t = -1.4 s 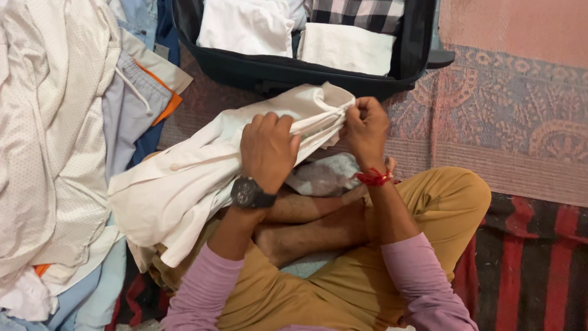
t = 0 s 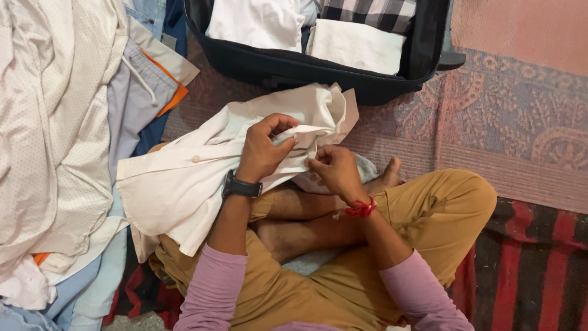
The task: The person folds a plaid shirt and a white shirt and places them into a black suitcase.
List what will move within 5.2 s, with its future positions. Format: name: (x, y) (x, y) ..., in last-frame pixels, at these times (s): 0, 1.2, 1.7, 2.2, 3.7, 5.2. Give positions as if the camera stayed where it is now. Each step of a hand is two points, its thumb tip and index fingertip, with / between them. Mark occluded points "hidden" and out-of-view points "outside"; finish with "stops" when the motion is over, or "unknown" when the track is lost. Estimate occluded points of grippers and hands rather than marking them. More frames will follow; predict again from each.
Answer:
left hand: (296, 139)/(295, 125) (298, 149)/(306, 136) (298, 142)/(300, 127) (302, 147)/(291, 105) (305, 144)/(301, 128) (305, 131)/(307, 134)
right hand: (307, 160)/(311, 165) (313, 145)/(306, 145) (310, 143)/(305, 146) (310, 146)/(306, 147) (308, 148)/(311, 144) (316, 138)/(314, 132)

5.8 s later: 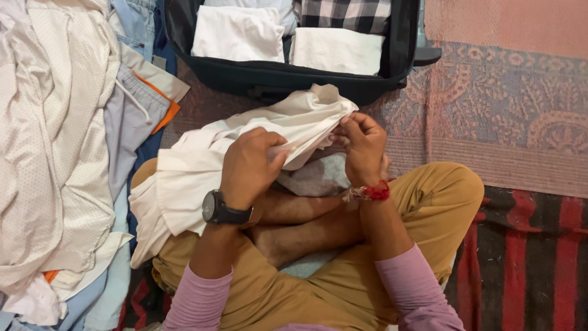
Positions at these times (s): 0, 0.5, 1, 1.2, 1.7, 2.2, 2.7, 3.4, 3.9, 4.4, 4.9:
white button-up shirt: (221, 156) (220, 160) (223, 164) (228, 163) (236, 161) stops
left hand: (286, 151)/(281, 141) (278, 138)/(277, 139) (296, 136)/(289, 129) (311, 124)/(306, 121) (303, 128)/(301, 124) (310, 135)/(306, 128) (310, 135)/(307, 132) (307, 132)/(305, 129) stops
right hand: (345, 118)/(341, 118) (292, 155)/(302, 161) (326, 139)/(318, 135) (340, 123)/(330, 116) (316, 139)/(313, 137) (317, 132)/(315, 138) (320, 130)/(320, 138) (314, 137)/(315, 136) (313, 136)/(317, 133) (310, 140)/(314, 139) (310, 141)/(313, 137)

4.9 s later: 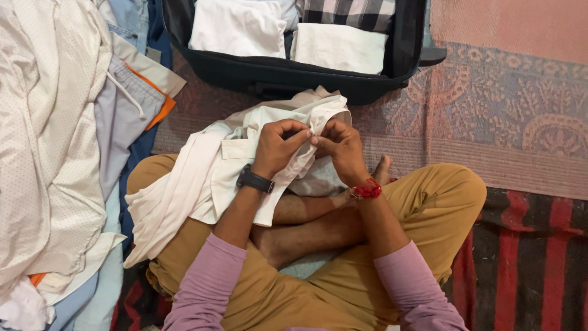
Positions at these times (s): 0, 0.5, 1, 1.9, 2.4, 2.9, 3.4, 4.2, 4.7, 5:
white button-up shirt: (234, 160) (235, 160) (235, 159) (235, 159) (241, 162) (250, 165) (249, 166) (244, 167) (246, 161) (242, 162)
left hand: (309, 133)/(308, 130) (307, 132)/(306, 129) (309, 131)/(307, 128) (308, 133)/(302, 127) (276, 142)/(270, 135) (268, 132)/(262, 132) (264, 158)/(262, 150) (275, 157)/(271, 160) (269, 126)/(271, 128) (288, 132)/(283, 133)
right hand: (313, 139)/(316, 135) (313, 139)/(314, 135) (312, 136)/(316, 134) (314, 137)/(311, 136) (327, 124)/(327, 119) (298, 152)/(293, 153) (301, 163)/(293, 151) (297, 192)/(294, 189) (295, 177)/(293, 176) (314, 160)/(311, 157)

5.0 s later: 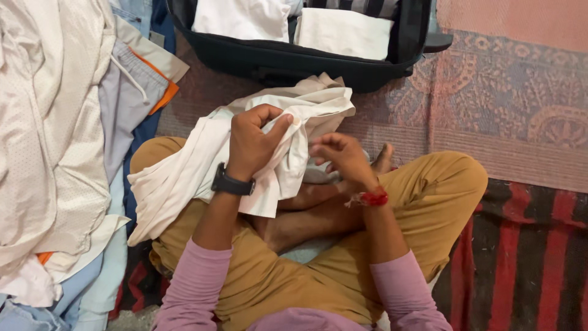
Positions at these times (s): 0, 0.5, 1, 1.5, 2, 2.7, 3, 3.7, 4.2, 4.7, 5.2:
white button-up shirt: (243, 147) (261, 142) (251, 151) (251, 147) (250, 148) (250, 149) (250, 148) (251, 149) (251, 149) (249, 149) (268, 173)
left hand: (290, 118)/(285, 120) (287, 90)/(282, 92) (313, 135)/(314, 135) (309, 132)/(313, 136) (316, 141)/(316, 140) (312, 136)/(313, 136) (313, 136)/(313, 136) (313, 136)/(313, 135) (316, 140)/(316, 131) (312, 165)/(301, 132) (291, 258)/(288, 226)
right hand: (316, 149)/(314, 146) (352, 127)/(350, 126) (325, 138)/(323, 137) (321, 142)/(320, 141) (323, 138)/(320, 135) (321, 142)/(319, 136) (321, 142)/(320, 136) (321, 139)/(323, 136) (322, 139)/(321, 134) (357, 132)/(356, 112) (328, 139)/(328, 117)

